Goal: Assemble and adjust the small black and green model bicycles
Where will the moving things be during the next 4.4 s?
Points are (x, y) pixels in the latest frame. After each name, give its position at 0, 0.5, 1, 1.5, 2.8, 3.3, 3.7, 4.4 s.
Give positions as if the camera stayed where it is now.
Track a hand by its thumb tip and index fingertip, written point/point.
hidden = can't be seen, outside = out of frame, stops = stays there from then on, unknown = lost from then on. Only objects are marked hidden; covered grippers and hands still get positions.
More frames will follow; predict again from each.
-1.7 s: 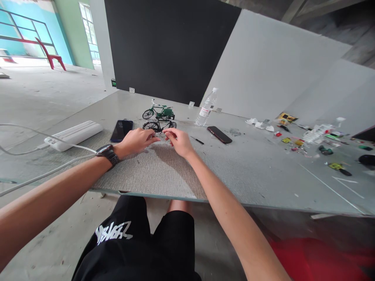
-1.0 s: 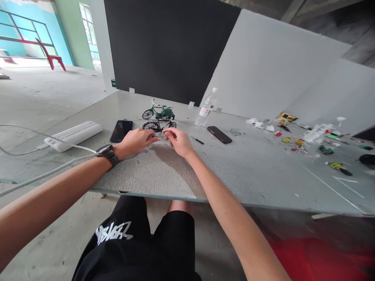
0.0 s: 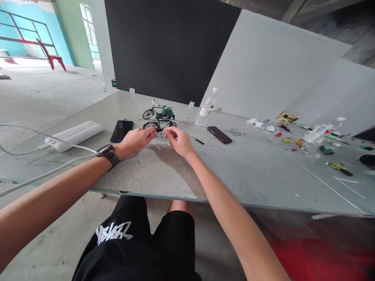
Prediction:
small silver bicycle part: (161, 133) (162, 135) (161, 135) (162, 134) (162, 135) (176, 123) (174, 109) (173, 114)
left hand: (155, 134)/(153, 134) (157, 136)/(155, 136) (158, 138)/(155, 135) (156, 135)/(154, 135) (158, 138)/(156, 141) (151, 124)/(154, 116) (154, 128)/(152, 117) (152, 126)/(152, 122)
right hand: (164, 131)/(163, 132) (165, 130)/(165, 134) (165, 132)/(164, 132) (165, 130)/(165, 134) (162, 133)/(162, 133) (175, 123)/(175, 125) (176, 109)/(174, 109) (174, 113)/(173, 113)

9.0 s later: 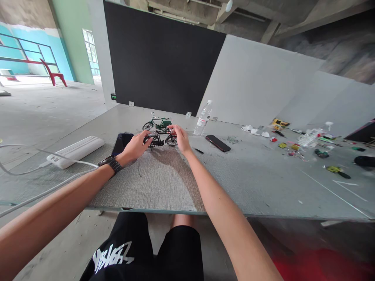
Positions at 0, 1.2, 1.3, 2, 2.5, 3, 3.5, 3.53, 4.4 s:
left hand: (152, 139)/(152, 135) (151, 138)/(151, 135) (150, 137)/(150, 136) (146, 134)/(147, 137) stops
right hand: (177, 124)/(167, 128) (171, 136)/(166, 128) (168, 139)/(165, 128) (164, 138)/(165, 128) (164, 138)/(165, 129) (164, 137)/(165, 130) (165, 134)/(164, 130) stops

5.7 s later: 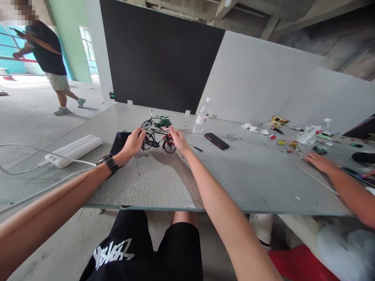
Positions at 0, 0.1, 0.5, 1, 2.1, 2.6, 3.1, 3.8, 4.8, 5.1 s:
black model bicycle: (158, 141) (158, 141) (157, 138) (159, 138) (159, 135) (162, 130) (159, 126) (157, 124) (153, 119) (151, 117)
left hand: (145, 131)/(146, 135) (145, 131)/(146, 135) (144, 130)/(144, 132) (150, 136)/(148, 135) (148, 133)/(148, 132) (152, 137)/(151, 135) (149, 135)/(150, 136) (150, 136)/(149, 132) (148, 135)/(146, 130) (147, 135)/(144, 129)

